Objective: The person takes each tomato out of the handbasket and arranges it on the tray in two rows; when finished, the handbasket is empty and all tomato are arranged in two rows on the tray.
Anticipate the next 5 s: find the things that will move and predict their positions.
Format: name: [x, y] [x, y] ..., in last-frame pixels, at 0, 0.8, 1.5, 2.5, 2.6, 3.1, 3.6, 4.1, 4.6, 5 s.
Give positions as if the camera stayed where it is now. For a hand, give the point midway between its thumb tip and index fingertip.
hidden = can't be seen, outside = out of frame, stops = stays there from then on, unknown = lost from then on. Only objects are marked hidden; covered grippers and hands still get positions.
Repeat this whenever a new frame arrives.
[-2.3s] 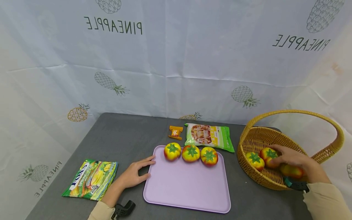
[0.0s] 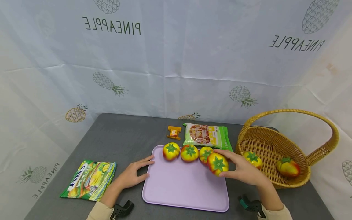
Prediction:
yellow-red tomato: [218, 164] [182, 170] [167, 175] stops
right hand: [217, 163] [180, 169] [164, 174] [165, 175] [165, 175] [166, 173] [179, 165] [209, 159] [241, 150] [257, 143]

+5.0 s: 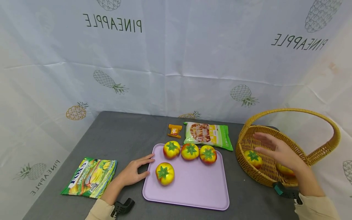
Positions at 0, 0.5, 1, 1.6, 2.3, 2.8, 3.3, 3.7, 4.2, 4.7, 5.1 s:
yellow-red tomato: [253, 159] [253, 159] [253, 159] [253, 159] [255, 154] [255, 151] [253, 153] [240, 161] [213, 172] [197, 173] [191, 175]
right hand: [257, 142] [257, 145] [254, 154] [253, 157] [257, 154] [258, 149] [256, 152] [242, 160] [216, 172] [198, 173] [192, 175]

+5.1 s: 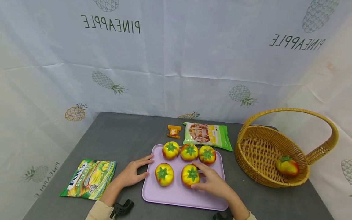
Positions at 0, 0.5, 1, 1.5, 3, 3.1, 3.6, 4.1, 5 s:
yellow-red tomato: [288, 167] [288, 167] [288, 167] [288, 167] [288, 167] [288, 167] [286, 165] [285, 165] [279, 163]
right hand: [191, 176] [188, 176] [189, 176] [194, 176] [281, 155] [283, 155] [287, 156] [287, 160] [279, 161]

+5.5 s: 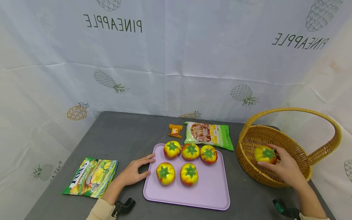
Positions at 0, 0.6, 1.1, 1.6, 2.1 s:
yellow-red tomato: [265, 156] [240, 160] [218, 171] [212, 174] [209, 176]
right hand: [266, 154] [240, 160] [217, 171] [211, 174] [207, 178]

